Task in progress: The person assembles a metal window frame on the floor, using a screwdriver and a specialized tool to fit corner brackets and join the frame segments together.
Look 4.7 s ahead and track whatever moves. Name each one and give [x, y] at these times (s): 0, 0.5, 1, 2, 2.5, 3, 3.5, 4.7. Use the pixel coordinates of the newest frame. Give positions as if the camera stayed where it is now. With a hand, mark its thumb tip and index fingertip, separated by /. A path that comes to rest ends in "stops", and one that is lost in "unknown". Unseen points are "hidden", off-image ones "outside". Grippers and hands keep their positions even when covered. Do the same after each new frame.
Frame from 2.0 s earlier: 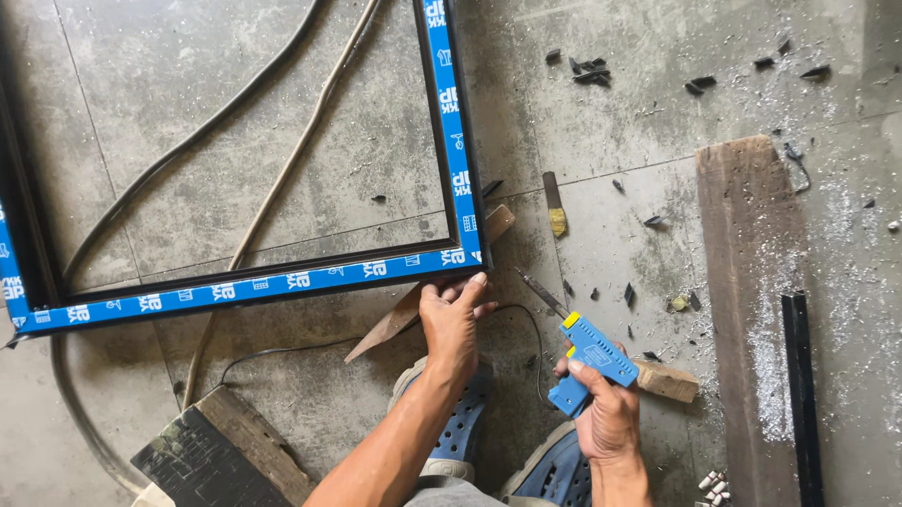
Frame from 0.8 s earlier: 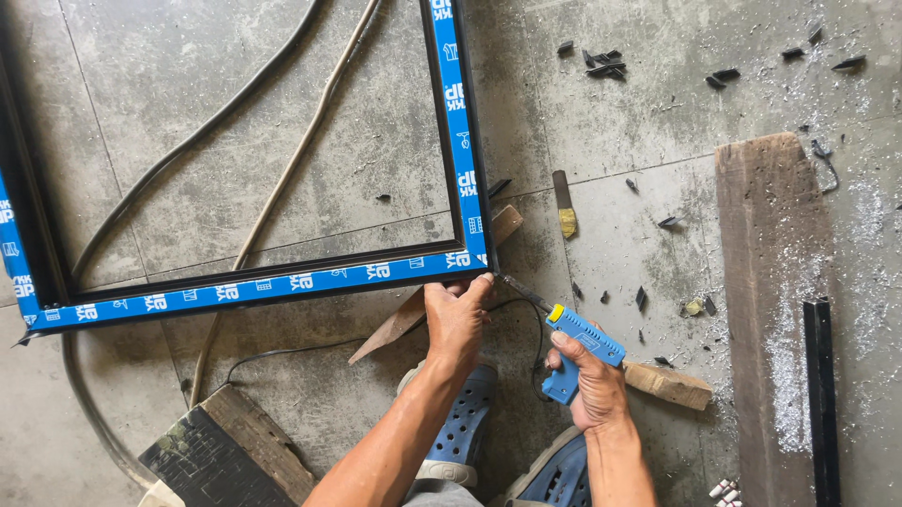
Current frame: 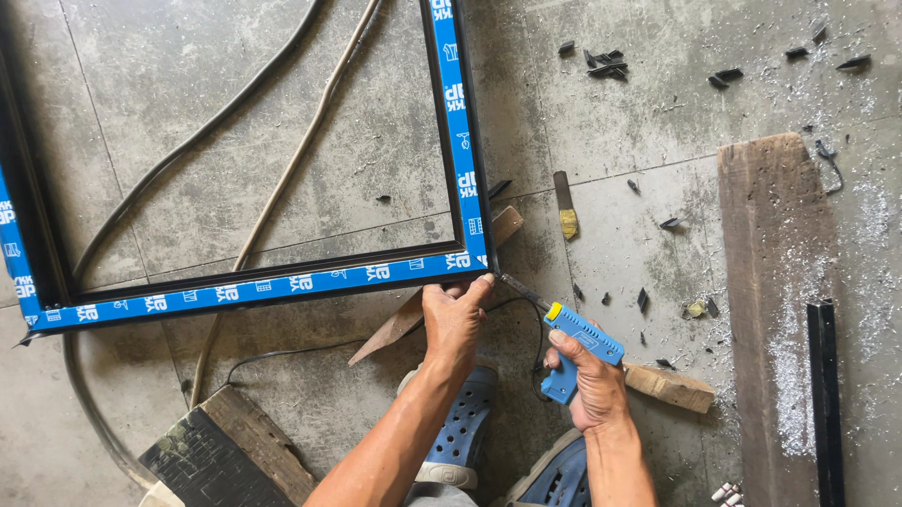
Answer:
left hand: [486, 274]/[467, 278] [487, 275]/[464, 278] [505, 249]/[503, 259] [500, 250]/[497, 248] [511, 245]/[500, 246] [508, 267]/[511, 261] [490, 276]/[460, 286] [488, 275]/[460, 281]
right hand: [554, 335]/[575, 330] [554, 336]/[569, 326] [553, 337]/[565, 325] [552, 337]/[563, 327] [552, 336]/[566, 330] [551, 334]/[564, 327] [550, 335]/[566, 329] [553, 333]/[556, 324]

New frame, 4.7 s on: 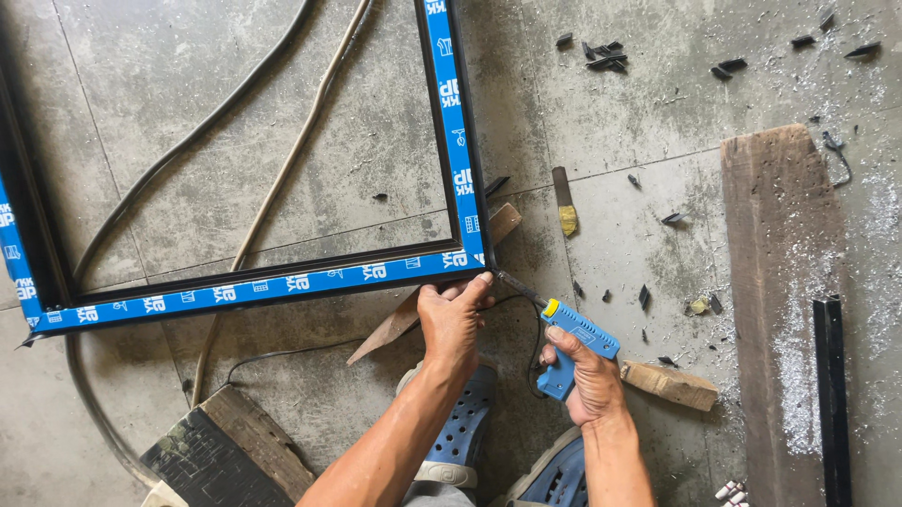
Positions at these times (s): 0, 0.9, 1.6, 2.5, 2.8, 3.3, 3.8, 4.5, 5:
blue soldering gun: [575, 335] [626, 319] [626, 319] [626, 319] [626, 319] [625, 319] [643, 330] [598, 354] [585, 344]
right hand: [553, 331]/[556, 321] [519, 266]/[521, 261] [494, 256]/[494, 258] [505, 255]/[507, 263] [505, 255]/[509, 264] [609, 321]/[643, 352] [605, 337]/[631, 337] [570, 346]/[572, 355] [556, 339]/[560, 347]

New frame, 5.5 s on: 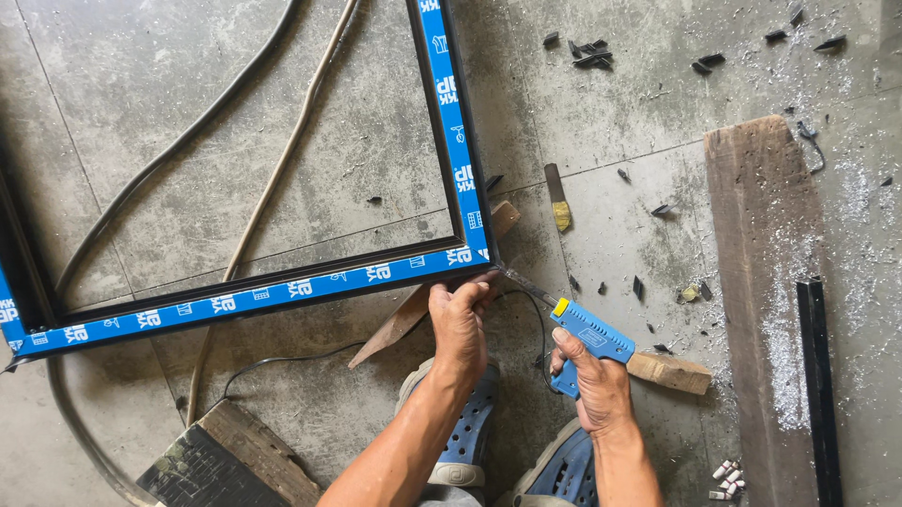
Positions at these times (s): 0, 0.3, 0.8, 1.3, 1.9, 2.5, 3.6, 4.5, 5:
blue soldering gun: [588, 337] [591, 340] [613, 349] [501, 326] [502, 321] [502, 318] [646, 317] stops
black metal window frame with blue tape: [268, 294] [268, 295] [267, 293] [263, 294] [263, 294] [263, 294] [263, 294] [348, 261] [412, 163]
left hand: [482, 286]/[464, 276] [492, 275]/[460, 278] [499, 263]/[468, 277] [456, 347]/[449, 342] [457, 348]/[453, 344] [458, 347]/[454, 342] [348, 314]/[346, 311] [211, 337]/[182, 337] [334, 291]/[291, 282]
right hand: [558, 334]/[562, 338] [564, 336]/[568, 343] [579, 339]/[574, 337] [488, 337]/[506, 330] [486, 334]/[503, 329] [487, 330]/[503, 326] [513, 317]/[517, 315] [520, 194]/[525, 225] [528, 189]/[500, 158]

